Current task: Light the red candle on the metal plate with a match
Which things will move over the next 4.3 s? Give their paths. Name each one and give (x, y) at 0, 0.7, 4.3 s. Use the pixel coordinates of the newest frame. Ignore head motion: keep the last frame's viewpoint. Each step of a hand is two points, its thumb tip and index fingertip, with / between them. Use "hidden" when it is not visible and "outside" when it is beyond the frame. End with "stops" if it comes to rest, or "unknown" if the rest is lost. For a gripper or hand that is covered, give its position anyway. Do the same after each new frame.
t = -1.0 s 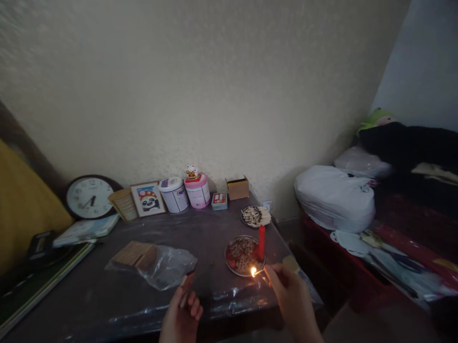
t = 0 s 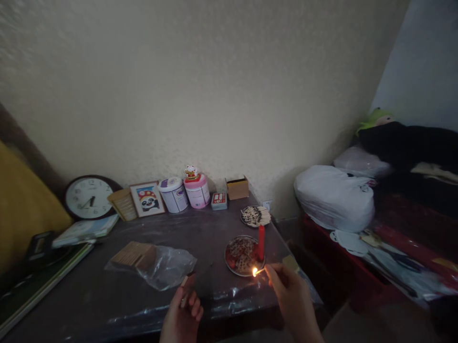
wooden match: (260, 271) (262, 269) (250, 242)
right hand: (267, 266)/(266, 278) (268, 266)/(266, 276) (257, 245)/(255, 252)

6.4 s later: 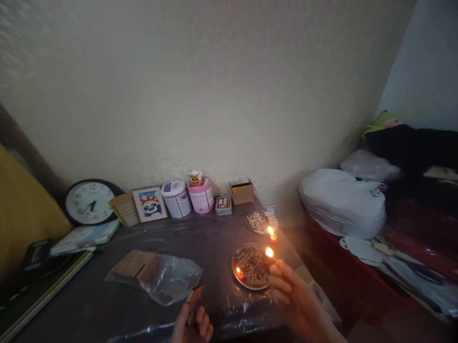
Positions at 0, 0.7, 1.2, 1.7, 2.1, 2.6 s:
wooden match: (272, 257) (267, 293) (285, 273) (284, 278) (267, 290) (262, 298)
right hand: (269, 266)/(269, 282) (280, 284)/(289, 300) (281, 280)/(285, 296) (280, 283)/(284, 299) (278, 287)/(283, 300) (272, 291)/(278, 309)

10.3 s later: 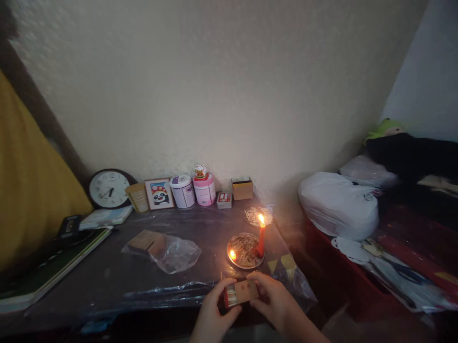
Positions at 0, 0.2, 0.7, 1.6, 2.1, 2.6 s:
brown cardboard matchbox: (243, 292) (242, 292) (238, 306) (244, 302) (238, 288) (230, 291)
left hand: (235, 308)/(236, 283) (236, 306)/(238, 286) (247, 316)/(248, 302) (245, 316)/(246, 299) (236, 299)/(233, 284) (230, 287)/(232, 278)
right hand: (258, 304)/(245, 285) (256, 302)/(243, 273) (243, 310)/(232, 309) (251, 277)/(246, 282) (254, 275)/(252, 283) (240, 285)/(239, 295)

